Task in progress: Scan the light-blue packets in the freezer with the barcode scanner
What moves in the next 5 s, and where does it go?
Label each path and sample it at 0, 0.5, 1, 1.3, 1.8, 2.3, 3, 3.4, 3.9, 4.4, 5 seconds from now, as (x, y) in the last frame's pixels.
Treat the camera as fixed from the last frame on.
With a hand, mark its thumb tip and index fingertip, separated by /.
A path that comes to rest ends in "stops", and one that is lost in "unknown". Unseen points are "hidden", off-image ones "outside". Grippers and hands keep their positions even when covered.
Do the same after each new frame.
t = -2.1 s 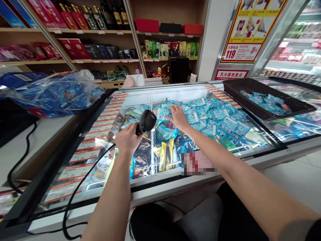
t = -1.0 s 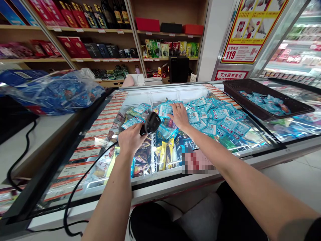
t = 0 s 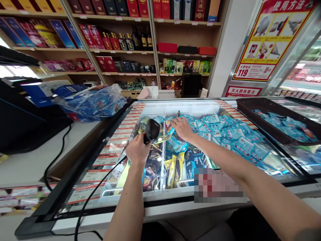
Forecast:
black corded barcode scanner: (151, 131) (149, 131) (154, 133) (154, 133) (164, 137) (174, 142) (175, 142) (175, 142) (174, 142) (150, 143) (138, 142)
light-blue packet: (159, 120) (162, 123) (166, 123) (168, 123) (182, 125) (186, 128) (186, 128) (186, 128) (184, 130) (183, 133) hidden
left hand: (150, 140)/(146, 134) (148, 140)/(144, 134) (149, 143)/(147, 136) (150, 142)/(148, 136) (158, 145)/(158, 139) (167, 150)/(167, 143) (167, 150)/(167, 143) (167, 150)/(168, 142) (167, 150)/(167, 143) (143, 152)/(143, 144) (132, 154)/(131, 146)
right hand: (176, 126)/(171, 122) (163, 130)/(162, 129) unknown

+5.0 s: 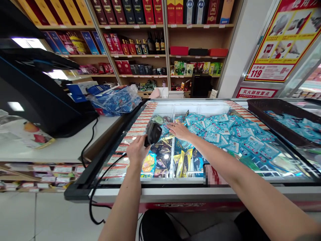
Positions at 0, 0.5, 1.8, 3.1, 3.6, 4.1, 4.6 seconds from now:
black corded barcode scanner: (153, 133) (152, 133) (163, 139) (163, 139) (163, 139) (163, 138) (155, 132)
light-blue packet: (165, 129) (168, 128) (175, 125) (177, 126) (194, 123) (193, 121) hidden
left hand: (148, 143)/(147, 136) (148, 143)/(146, 136) (156, 146)/(156, 139) (155, 146)/(156, 139) (155, 146)/(156, 138) (155, 146)/(156, 138) (149, 142)/(148, 135)
right hand: (170, 131)/(167, 126) (171, 133)/(172, 126) (181, 129)/(178, 120) (180, 129)/(178, 120) (196, 127)/(200, 121) (199, 125)/(197, 124) (187, 127)/(186, 127)

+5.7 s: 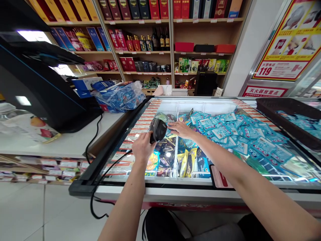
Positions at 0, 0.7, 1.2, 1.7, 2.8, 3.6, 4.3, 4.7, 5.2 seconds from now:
black corded barcode scanner: (159, 131) (162, 131) (179, 135) (185, 137) (187, 136) (208, 136) (225, 137) stops
light-blue packet: (170, 129) (184, 130) (198, 121) (197, 122) (198, 122) (208, 122) hidden hidden hidden
left hand: (153, 140)/(152, 133) (155, 141)/(155, 134) (171, 142)/(171, 135) (176, 144)/(177, 137) (178, 144)/(179, 136) (201, 146)/(203, 135) (216, 131)/(213, 110) (224, 138)/(228, 114) (241, 150)/(233, 126)
right hand: (172, 131)/(168, 128) (183, 129)/(185, 123) (203, 122)/(203, 118) (202, 122)/(202, 121) (203, 123)/(201, 118) (213, 122)/(211, 119) (247, 128)/(255, 105) (253, 134)/(259, 109) (253, 148)/(256, 124)

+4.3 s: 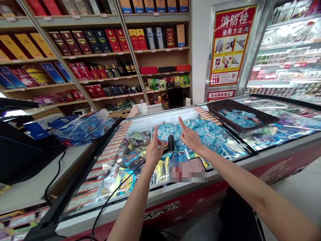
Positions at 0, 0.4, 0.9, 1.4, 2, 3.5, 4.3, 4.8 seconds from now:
black corded barcode scanner: (171, 144) (171, 144) (171, 144) (171, 144) (171, 144) (186, 131) (174, 134) (174, 136)
left hand: (163, 142)/(156, 128) (167, 146)/(164, 129) (176, 151)/(169, 136) (144, 135)/(160, 162) unknown
right hand: (184, 134)/(180, 118) (186, 137)/(181, 121) (186, 147)/(182, 131) (195, 122)/(195, 156) (187, 130)/(187, 151) (191, 136)/(192, 136) (179, 138)/(179, 135) (180, 140)/(179, 135)

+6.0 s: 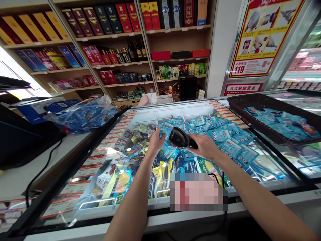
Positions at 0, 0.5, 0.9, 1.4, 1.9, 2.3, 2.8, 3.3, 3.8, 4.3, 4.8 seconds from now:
black corded barcode scanner: (181, 139) (182, 139) (181, 140) (181, 140) (187, 137) (191, 134) (191, 134) (190, 134) (190, 136) (188, 137) (188, 138)
light-blue packet: (167, 130) (165, 133) (165, 134) (165, 134) (155, 138) (148, 142) stops
right hand: (189, 147)/(186, 137) (191, 148)/(188, 139) (190, 148)/(188, 141) (190, 148)/(188, 141) (194, 145)/(194, 139) (197, 142)/(198, 138) (196, 142)/(198, 138) (196, 143)/(197, 139) (196, 144)/(197, 140) (196, 146)/(194, 138) (195, 148)/(193, 139)

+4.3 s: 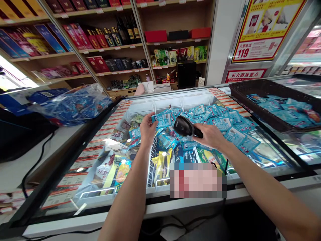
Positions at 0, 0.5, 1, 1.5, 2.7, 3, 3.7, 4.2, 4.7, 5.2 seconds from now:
light-blue packet: (162, 120) (164, 121) (164, 121) (152, 126) (135, 144) stops
left hand: (158, 121)/(155, 114) (160, 122)/(158, 114) (160, 121)/(159, 114) (147, 125)/(145, 117) (155, 127)/(156, 123) (170, 128)/(171, 122) (172, 130)/(166, 119) (166, 124)/(160, 120) (162, 122)/(158, 121) (164, 123)/(159, 123)

